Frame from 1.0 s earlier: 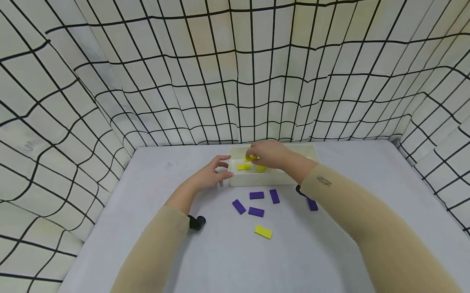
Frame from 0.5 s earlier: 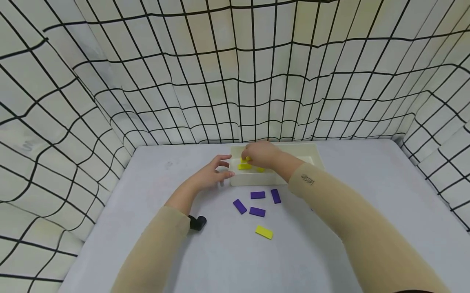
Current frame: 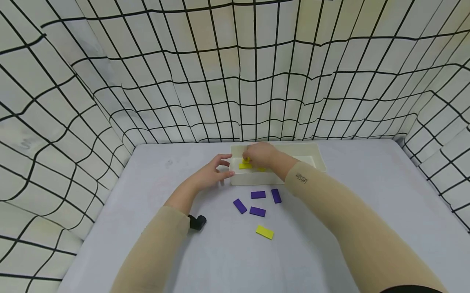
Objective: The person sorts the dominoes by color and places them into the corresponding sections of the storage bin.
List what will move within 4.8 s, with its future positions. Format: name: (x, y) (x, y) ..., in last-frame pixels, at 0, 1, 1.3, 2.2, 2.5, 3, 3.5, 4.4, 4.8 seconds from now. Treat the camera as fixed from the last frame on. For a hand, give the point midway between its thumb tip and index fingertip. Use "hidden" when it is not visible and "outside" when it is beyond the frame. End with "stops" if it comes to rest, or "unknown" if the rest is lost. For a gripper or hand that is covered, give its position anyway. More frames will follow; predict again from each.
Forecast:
right hand: (238, 162) (236, 165) (237, 166) (236, 162) (238, 164) (246, 179) (251, 202) (251, 232) (252, 235)

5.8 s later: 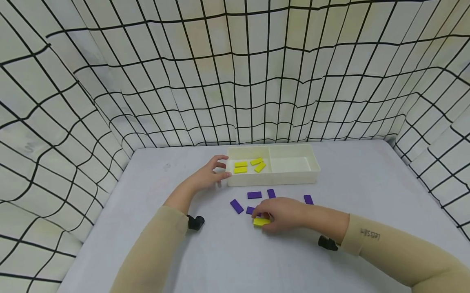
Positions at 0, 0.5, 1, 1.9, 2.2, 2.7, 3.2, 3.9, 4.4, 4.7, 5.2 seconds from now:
yellow domino: (261, 221) (263, 194) (261, 173) (252, 163) stops
right hand: (248, 223) (250, 195) (247, 174) (239, 165) (238, 166) (239, 164) (238, 165) (237, 163) (246, 165) (257, 168) (282, 180)

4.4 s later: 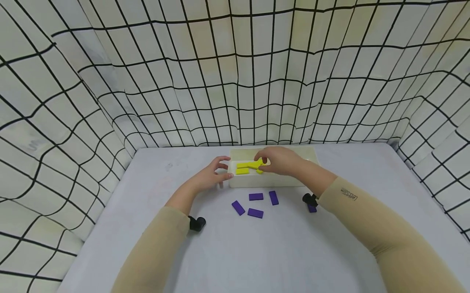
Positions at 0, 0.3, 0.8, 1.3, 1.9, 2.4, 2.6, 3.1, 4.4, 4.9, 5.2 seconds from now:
purple domino: (312, 208) (312, 208) (312, 208) (312, 208) (311, 203) (311, 201) (311, 201) (311, 201) (302, 173) (294, 164) (290, 163)
right hand: (248, 166) (259, 169) (285, 182) (300, 197) (298, 205) (297, 205) (297, 204) (298, 202) (290, 174) (282, 165) (278, 164)

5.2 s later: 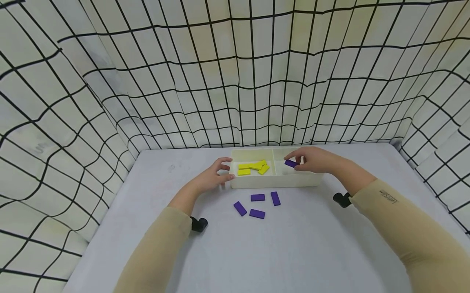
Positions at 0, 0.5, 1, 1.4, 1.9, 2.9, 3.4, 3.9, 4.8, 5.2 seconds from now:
right hand: (280, 165) (277, 166) (273, 168) (273, 168) (273, 168) (278, 165) (279, 166) (273, 181) (264, 199) (262, 200)

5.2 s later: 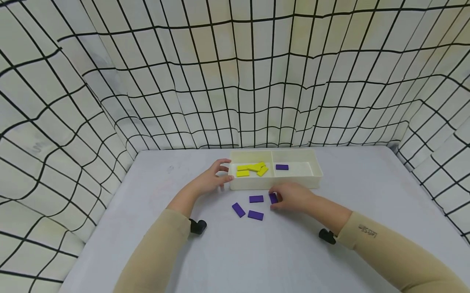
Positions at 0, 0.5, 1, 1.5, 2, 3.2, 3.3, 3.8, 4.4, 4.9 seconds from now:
purple domino: (273, 198) (275, 198) (276, 200) (277, 200) (281, 197) (297, 166) stops
right hand: (261, 201) (262, 201) (264, 202) (264, 203) (268, 199) (284, 168) (285, 167) stops

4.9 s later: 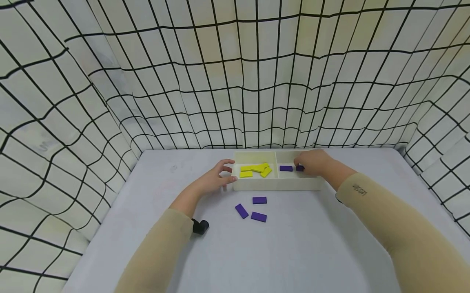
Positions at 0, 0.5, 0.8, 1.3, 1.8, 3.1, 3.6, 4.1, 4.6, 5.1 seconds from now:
right hand: (292, 169) (291, 168) (289, 167) (290, 165) (290, 171) (267, 198) (255, 202) (249, 201) stops

